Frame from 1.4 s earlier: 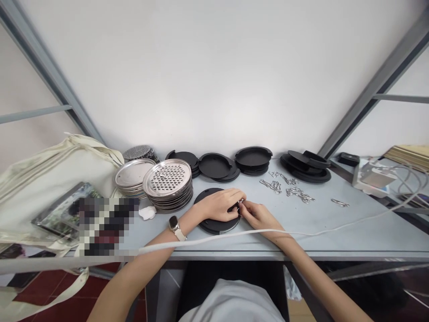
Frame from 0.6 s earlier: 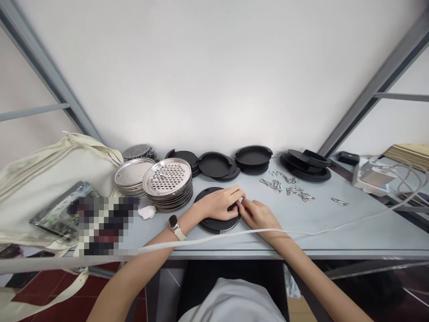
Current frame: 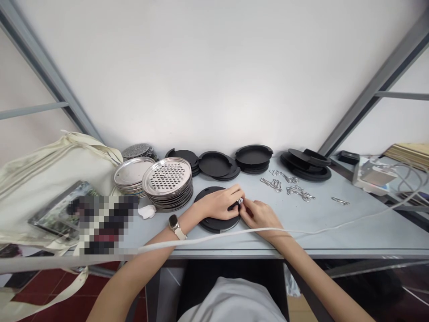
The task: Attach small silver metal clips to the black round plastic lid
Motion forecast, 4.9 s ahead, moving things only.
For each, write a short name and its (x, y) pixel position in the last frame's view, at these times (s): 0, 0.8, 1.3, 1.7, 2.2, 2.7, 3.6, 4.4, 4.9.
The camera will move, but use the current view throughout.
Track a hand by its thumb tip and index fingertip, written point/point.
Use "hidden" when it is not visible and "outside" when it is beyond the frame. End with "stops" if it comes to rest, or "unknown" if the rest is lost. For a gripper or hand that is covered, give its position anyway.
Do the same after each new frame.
right hand: (242, 206)/(244, 211) (241, 204)/(244, 214) (241, 207)/(247, 219) (242, 206)/(247, 219) (241, 210)/(249, 220) (243, 211)/(247, 219) (241, 208)/(245, 218) stops

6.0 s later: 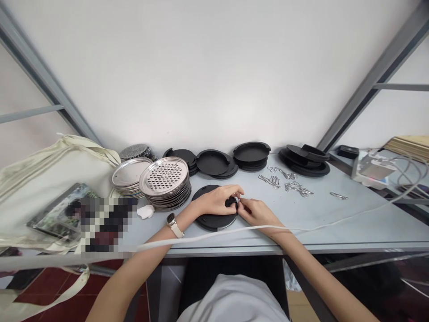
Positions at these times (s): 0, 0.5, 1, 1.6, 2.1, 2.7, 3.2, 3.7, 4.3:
left hand: (233, 206)/(245, 197) (234, 206)/(245, 196) (232, 201)/(239, 195) (235, 204)/(232, 202) (238, 205)/(244, 197) stops
right hand: (239, 205)/(242, 215) (240, 203)/(245, 215) (242, 199)/(248, 208) (240, 200)/(245, 210) (241, 201)/(247, 213) stops

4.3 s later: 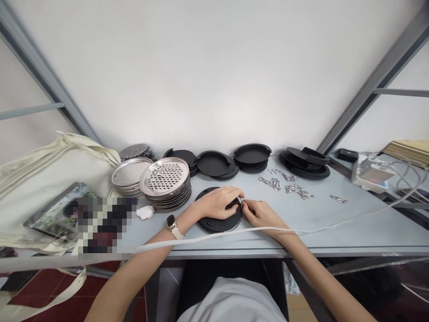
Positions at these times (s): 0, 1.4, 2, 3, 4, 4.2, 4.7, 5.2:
left hand: (236, 206)/(244, 201) (238, 206)/(246, 197) (238, 206)/(248, 193) stops

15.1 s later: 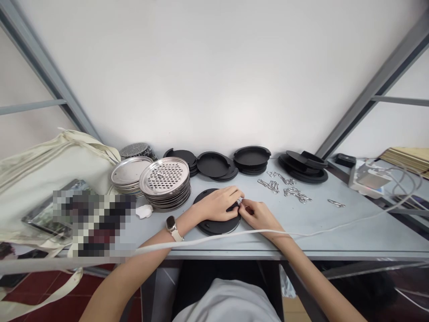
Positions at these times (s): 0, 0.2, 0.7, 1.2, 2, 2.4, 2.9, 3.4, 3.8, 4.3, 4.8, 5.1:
left hand: (237, 208)/(245, 201) (237, 208)/(248, 200) (237, 208)/(248, 197) (237, 208)/(246, 202) (237, 208)/(246, 201) (237, 208)/(247, 198) (236, 204)/(238, 196) (234, 206)/(228, 203) stops

